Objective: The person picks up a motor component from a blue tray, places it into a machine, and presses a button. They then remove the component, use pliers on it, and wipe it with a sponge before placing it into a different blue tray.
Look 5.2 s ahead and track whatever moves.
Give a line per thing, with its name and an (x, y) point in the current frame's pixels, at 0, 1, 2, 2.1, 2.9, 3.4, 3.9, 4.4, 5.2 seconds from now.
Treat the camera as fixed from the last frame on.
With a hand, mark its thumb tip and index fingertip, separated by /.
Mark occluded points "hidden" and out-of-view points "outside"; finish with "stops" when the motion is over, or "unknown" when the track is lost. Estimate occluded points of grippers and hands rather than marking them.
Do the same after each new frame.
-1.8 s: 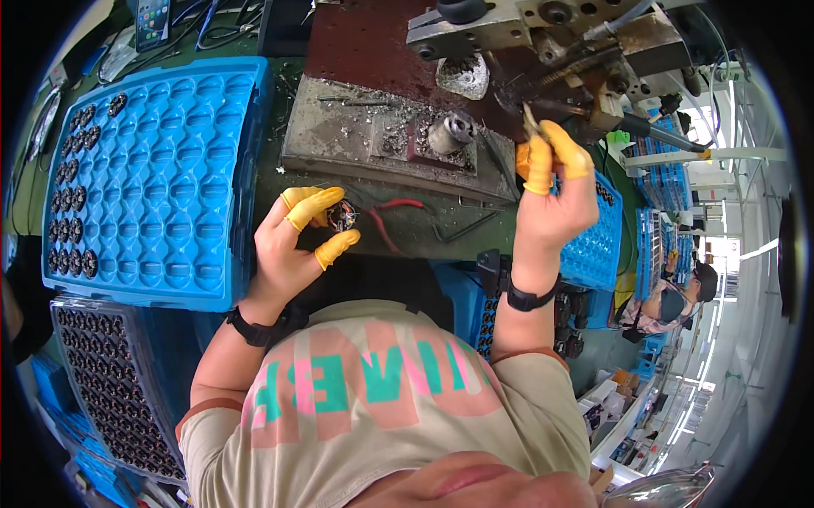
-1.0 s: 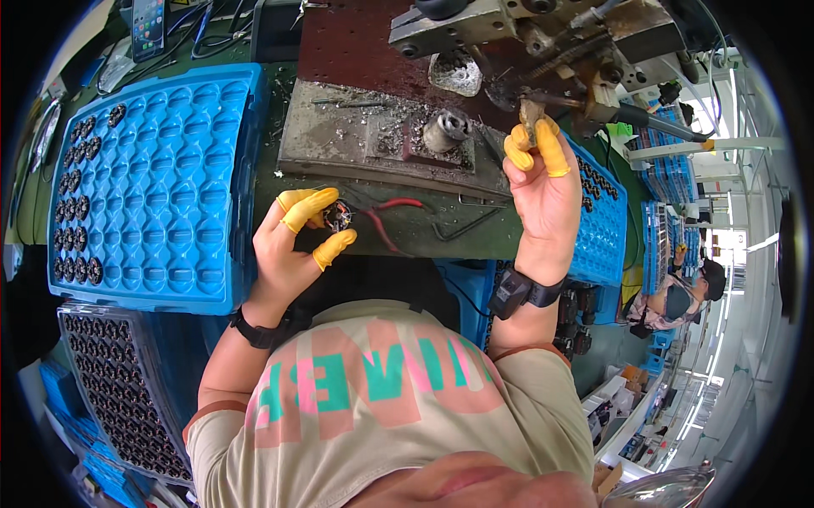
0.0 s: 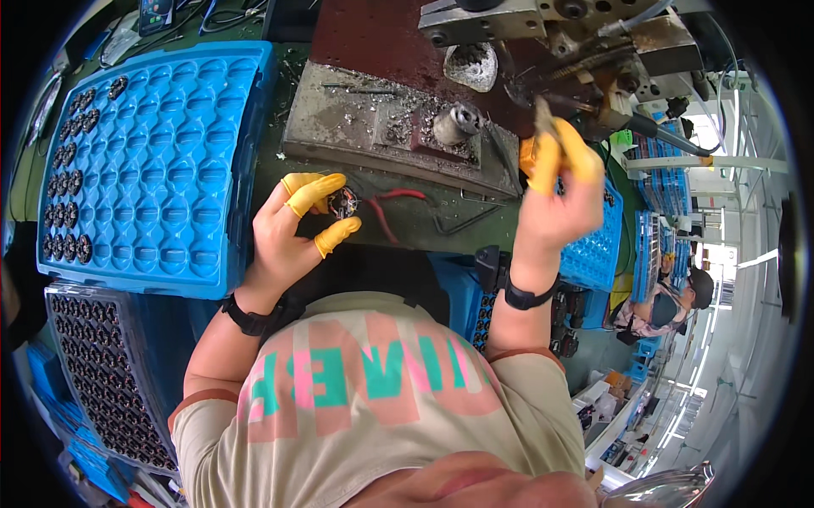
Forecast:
small worn yellowish sponge: (544, 119) (544, 125) (501, 134) stops
red-handled pliers: (375, 199) (375, 199) (436, 219) (458, 214) (551, 146) (541, 130) (544, 141) (540, 131) (502, 174)
right hand: (546, 140)/(559, 132) (551, 143)/(560, 132) (421, 234)/(435, 196) (443, 237)/(451, 199) (535, 171)/(529, 154) (523, 142)/(523, 120) (535, 166)/(525, 148) (519, 143)/(518, 129) (505, 198)/(479, 181)

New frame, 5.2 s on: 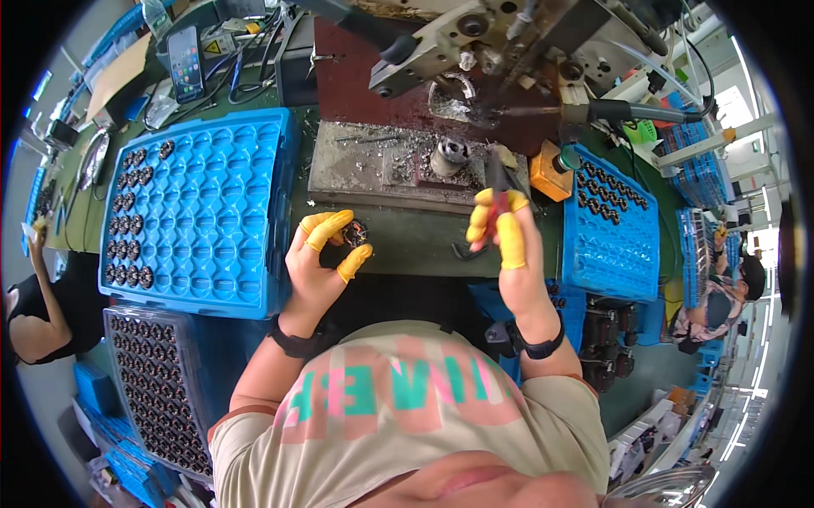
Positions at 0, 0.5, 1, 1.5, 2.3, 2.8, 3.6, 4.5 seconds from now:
red-handled pliers: (497, 193) (508, 172) (496, 143) (495, 140) (496, 143) (476, 164) (452, 149) (483, 175)
right hand: (504, 215)/(481, 203) (506, 193)/(465, 189) (497, 167)/(466, 164) (483, 170)/(480, 158) (470, 174)/(487, 146) (480, 187)/(426, 189) (426, 181)/(408, 171) (477, 201)/(443, 183)

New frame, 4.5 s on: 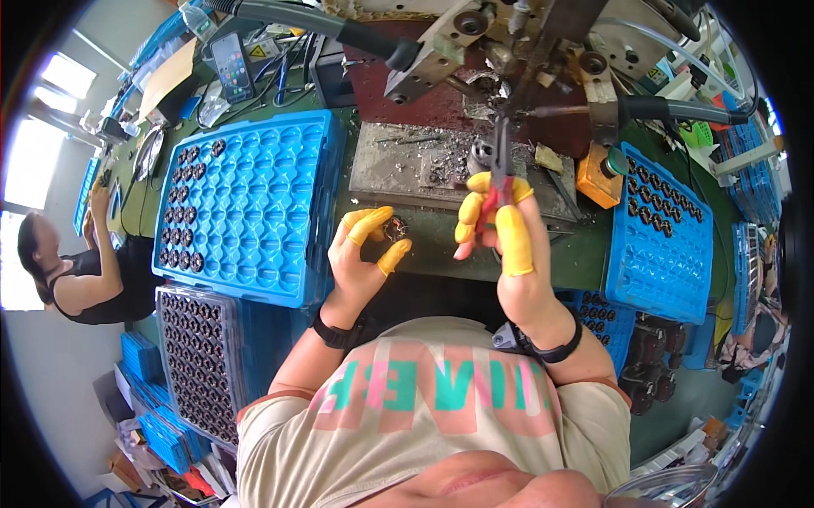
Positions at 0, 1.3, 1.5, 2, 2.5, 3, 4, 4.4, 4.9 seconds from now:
red-handled pliers: (500, 182) (467, 240) (444, 242) stops
round black motor component: (394, 229) (393, 231) (383, 220) (486, 146) (485, 151) (485, 151) (494, 160) (491, 157) (486, 152)
left hand: (406, 244)/(389, 213) (408, 247)/(389, 214) (399, 238)/(378, 205) (499, 173)/(476, 130) (501, 177)/(479, 135) (492, 171)/(488, 129) (498, 181)/(503, 143) (492, 180)/(498, 149) (457, 209)/(439, 143)
right hand: (504, 207)/(473, 187) (464, 259)/(471, 218) (451, 259)/(451, 228) (495, 253)/(502, 225) (520, 243)/(524, 219) (516, 187)/(511, 151) (525, 190)/(516, 158) (562, 176)/(555, 144) (597, 188)/(608, 158)

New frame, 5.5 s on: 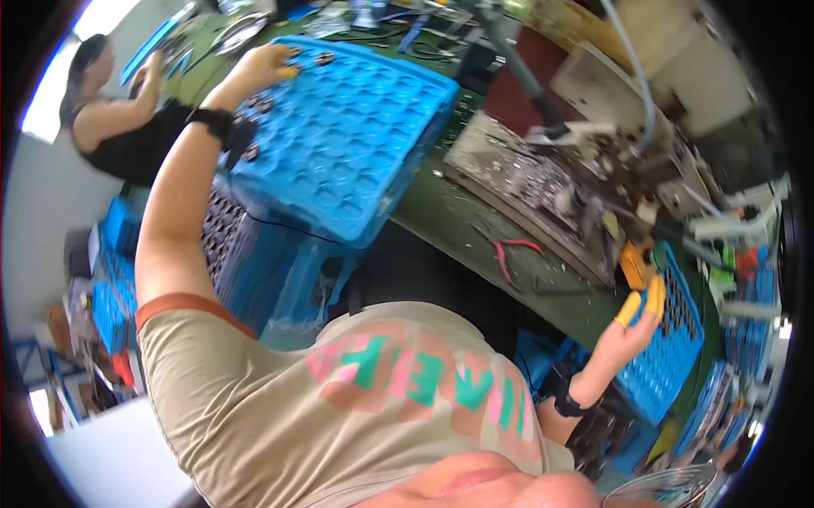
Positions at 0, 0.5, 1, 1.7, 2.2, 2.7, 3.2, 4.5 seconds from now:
round black motor component: (581, 194) (581, 194) (581, 194) (581, 194) (581, 194) (585, 192) (624, 247) (640, 262)
round black motor component: hidden hidden (364, 138) (405, 170) (405, 176) (417, 184) (556, 185) hidden
left hand: (292, 74)/(289, 59) (282, 50)/(285, 31) (376, 164)/(373, 122) (418, 189)/(422, 147) (422, 196)/(426, 152) (440, 205)/(447, 155) (573, 210)/(578, 166) (475, 201)/(490, 157)
right hand: (638, 295)/(656, 280) (593, 291)/(618, 278) (585, 290)/(611, 277) (581, 260)/(600, 245) (563, 219)/(581, 213) (559, 202)/(588, 193) (603, 254)/(629, 242) (631, 258)/(652, 255)

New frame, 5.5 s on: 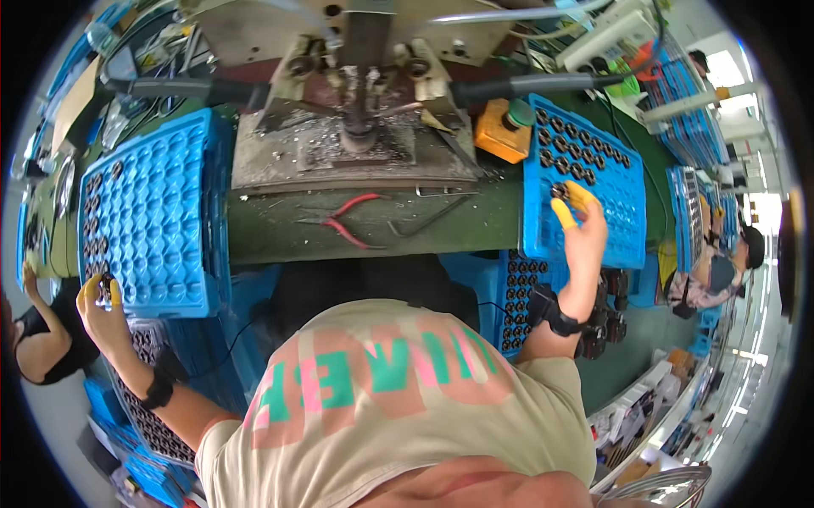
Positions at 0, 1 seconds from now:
round black motor component: (106, 286) (168, 254)
left hand: (110, 286)/(96, 277) (202, 249)/(176, 218)
right hand: (556, 204)/(572, 186) (510, 210)/(512, 165)

